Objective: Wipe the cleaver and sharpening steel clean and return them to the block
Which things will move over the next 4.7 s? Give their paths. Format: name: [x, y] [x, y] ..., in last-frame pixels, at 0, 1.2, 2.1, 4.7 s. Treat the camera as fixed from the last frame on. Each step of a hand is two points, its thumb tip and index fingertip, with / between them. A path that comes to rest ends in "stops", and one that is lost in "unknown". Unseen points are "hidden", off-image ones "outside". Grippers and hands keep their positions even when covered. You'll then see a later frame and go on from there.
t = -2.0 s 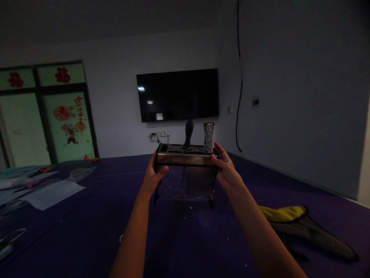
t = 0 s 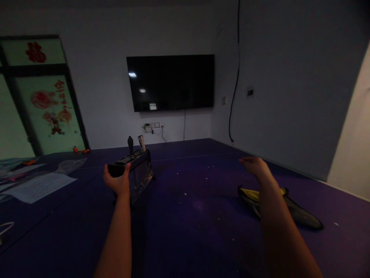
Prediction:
steel cleaver with patterned handle: [143, 148] [142, 146] [142, 146] [141, 124]
yellow and gray cloth: [282, 205] [247, 190] [183, 189] hidden
left hand: [128, 165]/[106, 165] [102, 152]/[103, 145] [174, 169]/[176, 159] [144, 96]/[143, 99]
right hand: [239, 161]/[240, 161] [239, 165]/[244, 155] [196, 165]/[189, 156] unknown

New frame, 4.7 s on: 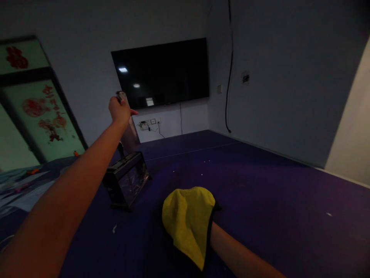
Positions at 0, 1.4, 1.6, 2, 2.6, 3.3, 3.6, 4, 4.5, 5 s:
steel cleaver with patterned handle: [129, 127] [175, 197] [171, 195] [168, 193] [172, 191] [171, 192] [171, 192] [170, 193] [169, 192] [167, 192]
yellow and gray cloth: hidden hidden hidden [188, 206] [180, 202] [181, 202] [182, 202] [182, 209] [181, 209] [179, 210]
left hand: [124, 99]/[125, 101] [192, 225]/[188, 229] [186, 220]/[184, 221] [182, 216]/[180, 220] [185, 220]/[185, 223] [183, 220]/[182, 217] [182, 221]/[182, 218] [182, 219]/[181, 220] [180, 220]/[180, 223] [179, 218]/[180, 218]

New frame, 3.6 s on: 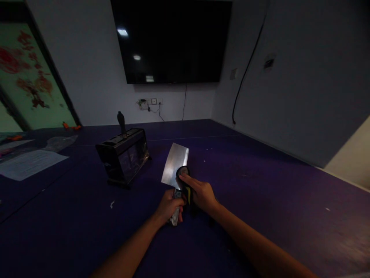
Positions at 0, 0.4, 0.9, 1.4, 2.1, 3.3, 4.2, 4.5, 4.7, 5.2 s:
yellow and gray cloth: [186, 185] [186, 191] [185, 192] [183, 193] [184, 194] [189, 187] [192, 185] [191, 187] [191, 186] [194, 180]
left hand: [185, 203]/[185, 200] [185, 202]/[184, 202] [183, 202]/[183, 205] [182, 200]/[182, 200] [182, 202]/[183, 204] [184, 206]/[186, 203] [185, 209]/[188, 204] stops
right hand: [192, 189]/[180, 178] [191, 194]/[179, 185] [189, 195]/[176, 185] [189, 196]/[176, 186] [189, 196]/[175, 187] [195, 189]/[182, 179] [200, 185]/[187, 172] [198, 187]/[186, 176] [198, 187]/[186, 177] [202, 182]/[192, 164]

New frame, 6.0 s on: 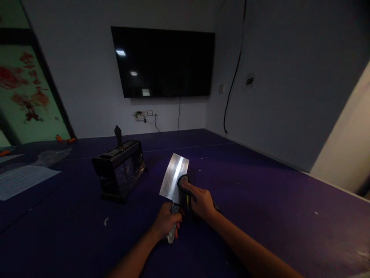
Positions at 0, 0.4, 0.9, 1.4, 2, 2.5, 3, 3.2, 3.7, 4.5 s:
right hand: [194, 198]/[182, 186] [192, 198]/[179, 185] [195, 194]/[182, 175] [191, 199]/[177, 184] [193, 195]/[180, 181] [192, 198]/[179, 186] [191, 198]/[178, 186] [193, 195]/[181, 180] [193, 198]/[179, 185] [195, 195]/[183, 184]

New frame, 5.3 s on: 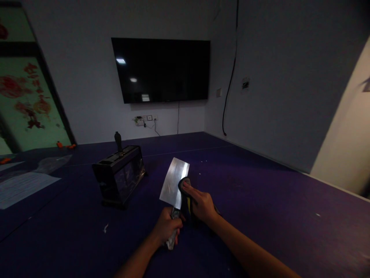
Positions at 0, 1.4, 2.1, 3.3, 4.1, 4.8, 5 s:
yellow and gray cloth: [187, 199] [194, 190] [194, 190] [183, 203] [187, 207] stops
left hand: [182, 225]/[184, 220] [182, 231]/[187, 225] [182, 231]/[187, 224] [181, 228]/[183, 226] stops
right hand: [195, 201]/[182, 188] [201, 191]/[193, 173] [199, 191]/[193, 174] [181, 216]/[174, 194] [185, 203]/[173, 194] [184, 203]/[172, 198] [183, 204]/[172, 199]

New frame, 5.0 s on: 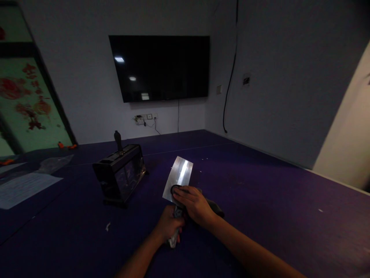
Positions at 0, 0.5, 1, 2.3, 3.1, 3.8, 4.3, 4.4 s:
steel cleaver with patterned handle: [177, 191] [178, 190] [179, 192] [182, 195] [183, 196] [181, 194] [179, 190] [179, 191]
yellow and gray cloth: [191, 204] [199, 206] [192, 201] [199, 197] [199, 196] [198, 201] stops
left hand: [183, 224]/[184, 225] [183, 225]/[184, 227] [186, 226]/[188, 220] [185, 231]/[188, 224] [186, 231]/[187, 227] [186, 228]/[189, 218] [187, 220]/[186, 214] [188, 219]/[186, 214]
right hand: [183, 202]/[173, 197] [180, 209]/[171, 207] [187, 193]/[177, 188] [201, 182]/[189, 173] [200, 183]/[189, 176] [195, 189]/[185, 184] stops

